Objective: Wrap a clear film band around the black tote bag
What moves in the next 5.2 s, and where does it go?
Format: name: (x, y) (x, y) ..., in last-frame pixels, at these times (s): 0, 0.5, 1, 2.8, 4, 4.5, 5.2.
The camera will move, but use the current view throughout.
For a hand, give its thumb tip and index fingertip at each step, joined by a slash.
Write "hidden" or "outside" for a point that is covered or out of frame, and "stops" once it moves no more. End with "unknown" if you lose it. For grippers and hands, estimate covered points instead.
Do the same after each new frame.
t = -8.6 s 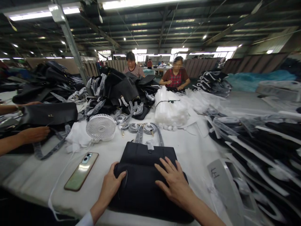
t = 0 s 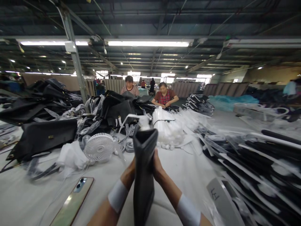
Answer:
black tote bag: hidden (152, 213) (150, 220) (147, 197) stops

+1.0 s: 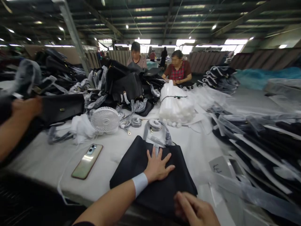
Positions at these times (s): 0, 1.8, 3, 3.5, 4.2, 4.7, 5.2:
black tote bag: (153, 179) (151, 164) (151, 164) (151, 164) (151, 164) (144, 176) (143, 176)
white foam strip: hidden hidden hidden hidden (191, 149) (207, 141) (185, 169)
left hand: (174, 166)/(170, 154) (149, 177)/(150, 159) (189, 178)/(192, 165) unknown

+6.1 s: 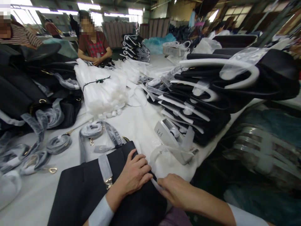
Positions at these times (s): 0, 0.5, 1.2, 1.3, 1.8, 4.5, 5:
black tote bag: (107, 193) (110, 195) (113, 199) (114, 198) (114, 196) (109, 157) (109, 157)
white foam strip: (156, 183) (148, 171) (146, 165) (149, 166) (151, 175) hidden hidden
left hand: (152, 173)/(151, 172) (147, 182)/(142, 175) (145, 162)/(150, 156) (144, 161)/(149, 155) (144, 162)/(146, 162) (89, 112)/(94, 109) (95, 111)/(92, 111)
right hand: (163, 190)/(162, 193) (149, 175)/(150, 172) (147, 166)/(144, 159) (150, 167)/(146, 161) (155, 180)/(158, 190) unknown

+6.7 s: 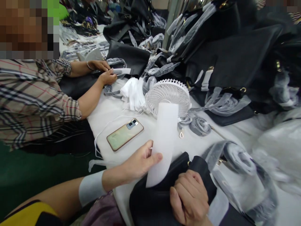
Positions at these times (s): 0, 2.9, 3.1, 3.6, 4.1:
black tote bag: (183, 204) (194, 201) outside outside outside
right hand: (173, 185)/(175, 199) (177, 173)/(178, 156) (214, 175)/(213, 158) outside unknown

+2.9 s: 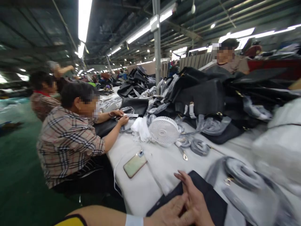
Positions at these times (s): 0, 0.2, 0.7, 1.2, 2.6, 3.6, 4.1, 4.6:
black tote bag: (198, 210) outside outside stops
clear film band: hidden hidden hidden hidden outside outside outside (182, 218)
right hand: (181, 189)/(178, 172) (203, 180)/(200, 167) outside unknown

